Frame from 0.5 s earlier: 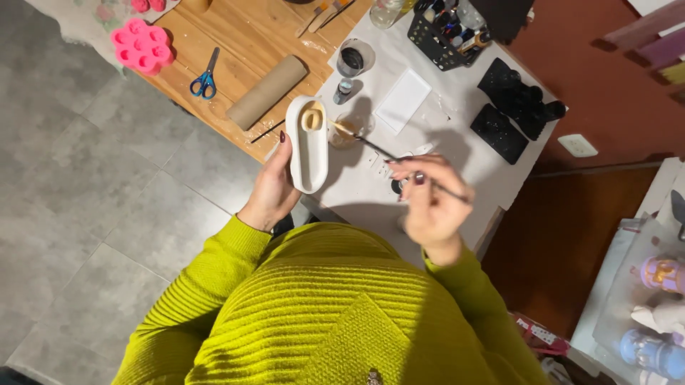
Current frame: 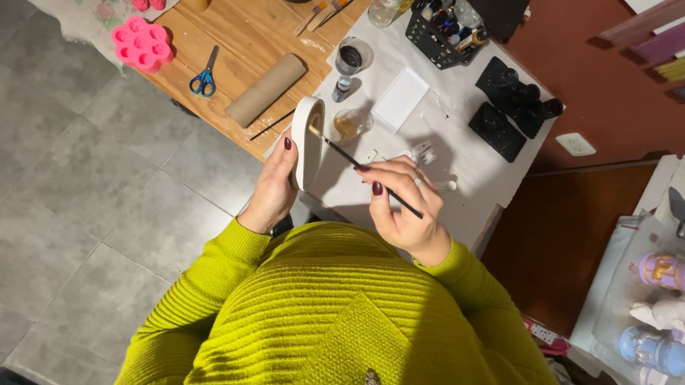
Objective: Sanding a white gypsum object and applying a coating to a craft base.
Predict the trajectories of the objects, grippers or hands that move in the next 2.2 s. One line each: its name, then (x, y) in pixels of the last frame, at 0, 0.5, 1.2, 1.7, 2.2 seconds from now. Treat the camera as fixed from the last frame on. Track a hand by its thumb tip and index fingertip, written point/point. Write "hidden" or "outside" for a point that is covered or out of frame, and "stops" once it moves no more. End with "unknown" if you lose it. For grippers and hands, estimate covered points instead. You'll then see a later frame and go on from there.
black-handled paintbrush: (366, 172) (366, 175) (351, 187) (345, 188) (359, 187)
left hand: (289, 141)/(306, 120) (288, 142)/(306, 121) (281, 138)/(309, 127) stops
right hand: (378, 175)/(371, 169) (376, 185)/(371, 179) (361, 194)/(357, 181) (357, 200)/(353, 188) (371, 200)/(369, 189)

